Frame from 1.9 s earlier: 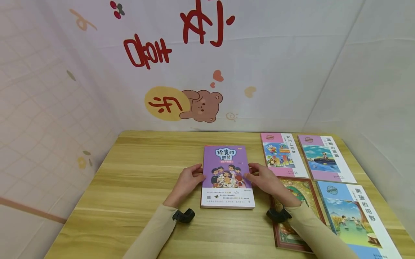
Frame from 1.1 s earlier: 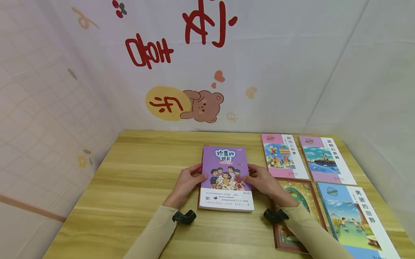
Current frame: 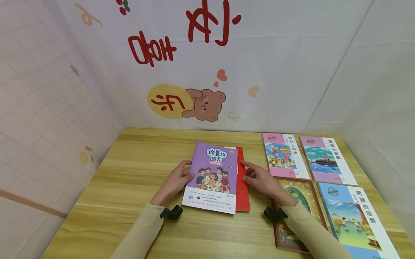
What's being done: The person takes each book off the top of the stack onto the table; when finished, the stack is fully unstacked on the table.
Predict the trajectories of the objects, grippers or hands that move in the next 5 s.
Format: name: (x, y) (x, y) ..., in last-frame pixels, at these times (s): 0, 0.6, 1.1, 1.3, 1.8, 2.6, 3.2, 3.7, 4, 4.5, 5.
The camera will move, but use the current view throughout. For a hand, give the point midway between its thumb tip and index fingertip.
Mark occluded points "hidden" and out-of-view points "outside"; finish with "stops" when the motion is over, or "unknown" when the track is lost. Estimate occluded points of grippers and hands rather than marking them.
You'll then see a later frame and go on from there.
purple book with cartoon family cover: (212, 176) (195, 171) (169, 158) (160, 156) (150, 154) (147, 155) stops
left hand: (193, 170) (174, 165) (147, 152) (140, 149) (130, 148) (128, 149) (129, 148) (157, 152) (173, 160) (193, 174) (199, 175)

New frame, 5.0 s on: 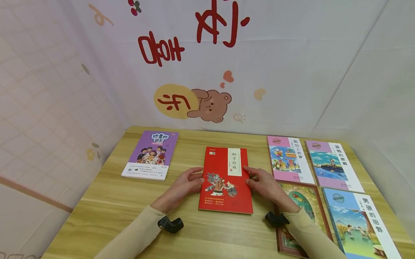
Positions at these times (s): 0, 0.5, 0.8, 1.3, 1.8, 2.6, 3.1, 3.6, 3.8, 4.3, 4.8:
red book with white title strip: (226, 179) (227, 178) (227, 177) (221, 174) (204, 171) (168, 181) (142, 194) (127, 210) (125, 215) (119, 218) (119, 219)
left hand: (203, 175) (205, 173) (207, 173) (201, 172) (182, 170) (145, 177) (118, 192) (106, 207) (108, 208) (102, 210) (102, 199)

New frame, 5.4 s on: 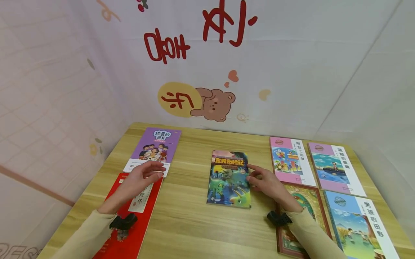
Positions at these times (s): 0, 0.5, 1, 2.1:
left hand: (161, 172) (197, 173) (207, 176) (211, 175)

